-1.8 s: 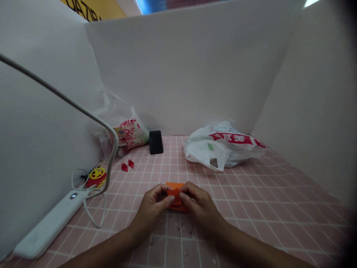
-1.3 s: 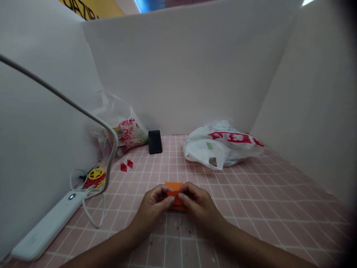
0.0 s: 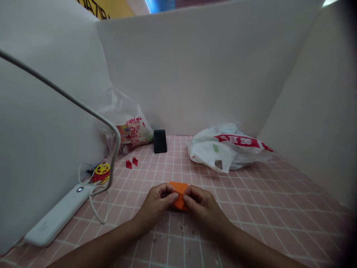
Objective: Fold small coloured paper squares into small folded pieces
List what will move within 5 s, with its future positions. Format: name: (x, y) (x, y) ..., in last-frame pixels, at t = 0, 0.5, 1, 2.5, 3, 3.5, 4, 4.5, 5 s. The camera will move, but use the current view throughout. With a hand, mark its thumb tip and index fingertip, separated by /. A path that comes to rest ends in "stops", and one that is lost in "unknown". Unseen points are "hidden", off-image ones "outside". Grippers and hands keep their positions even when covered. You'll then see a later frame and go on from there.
small folded orange paper: (181, 200) (182, 197) (179, 204) (179, 204) (163, 176) (160, 174) (174, 186) (171, 193) (173, 194)
left hand: (180, 194)/(176, 196) (184, 197)/(178, 205) (182, 196)/(177, 202) (181, 197)/(174, 202) (163, 173)/(160, 177) (160, 171)/(157, 173) (174, 186)/(171, 189) (174, 185)/(170, 192) (175, 187)/(171, 193)

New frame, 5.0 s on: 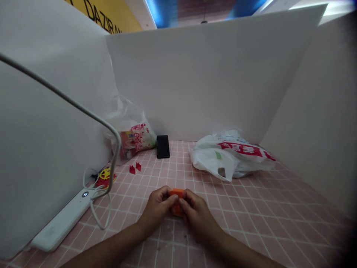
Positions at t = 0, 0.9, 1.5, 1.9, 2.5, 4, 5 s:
small folded orange paper: (177, 202) (177, 202) (177, 201) (176, 201) (180, 196) (179, 196) (178, 194)
left hand: (179, 195)/(175, 200) (179, 194)/(175, 202) (177, 194)/(176, 203) (176, 192)/(173, 205) (178, 195)/(176, 202) (178, 193)/(175, 201) (177, 193)/(174, 188)
right hand: (178, 198)/(182, 206) (177, 201)/(181, 210) (178, 201)/(182, 210) (177, 202)/(181, 214) (181, 195)/(185, 203) (181, 193)/(186, 206) (193, 189)/(192, 188)

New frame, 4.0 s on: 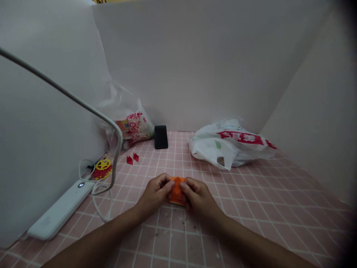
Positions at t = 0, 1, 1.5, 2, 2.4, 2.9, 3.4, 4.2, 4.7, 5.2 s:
small folded orange paper: (177, 185) (176, 183) (173, 180) (174, 179) (175, 182) (176, 183) (176, 182) (178, 186) (176, 185) (176, 183)
left hand: (175, 182)/(173, 190) (175, 182)/(171, 177) (173, 179)/(169, 176) (173, 180)/(168, 177) (175, 181)/(170, 179) (175, 182)/(171, 179) (175, 182)/(174, 176) (178, 185)/(174, 183) (175, 181)/(174, 182) (174, 181)/(175, 180)
right hand: (179, 182)/(184, 194) (191, 177)/(191, 176) unknown

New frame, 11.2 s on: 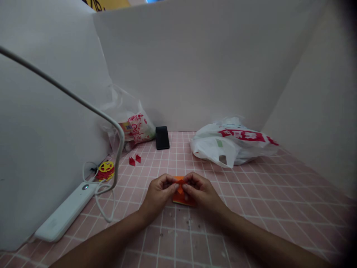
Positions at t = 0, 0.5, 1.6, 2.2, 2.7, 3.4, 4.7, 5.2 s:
small folded orange paper: (180, 185) (180, 186) (182, 188) (174, 177) (181, 187) (183, 187) (180, 181) (180, 181)
left hand: (180, 185)/(177, 184) (179, 185)/(177, 186) (181, 187)/(181, 187) (175, 179)/(174, 179) (180, 185)/(179, 188) (179, 186)/(180, 183) (179, 182)/(177, 182) (180, 183)/(179, 183)
right hand: (181, 185)/(183, 185) (181, 185)/(183, 187) (184, 183)/(185, 189) (189, 178)/(191, 184) (184, 184)/(188, 189) (184, 177)/(187, 183) (181, 184)/(183, 182) (181, 184)/(184, 186)

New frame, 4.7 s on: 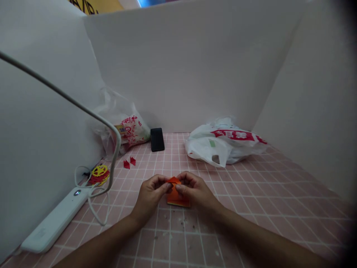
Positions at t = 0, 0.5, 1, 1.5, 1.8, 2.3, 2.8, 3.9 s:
small folded orange paper: (174, 182) (174, 182) (174, 184) (177, 191) (174, 186) stops
left hand: (173, 184)/(171, 183) (174, 184)/(173, 184) (173, 185)/(173, 188) (177, 191)/(174, 196) (174, 187)/(169, 192) stops
right hand: (175, 185)/(177, 183) (175, 185)/(178, 187) (176, 185)/(178, 189) (177, 184)/(182, 193) (174, 187)/(180, 193) (177, 186)/(182, 194) (177, 185)/(182, 192) (178, 185)/(182, 191)

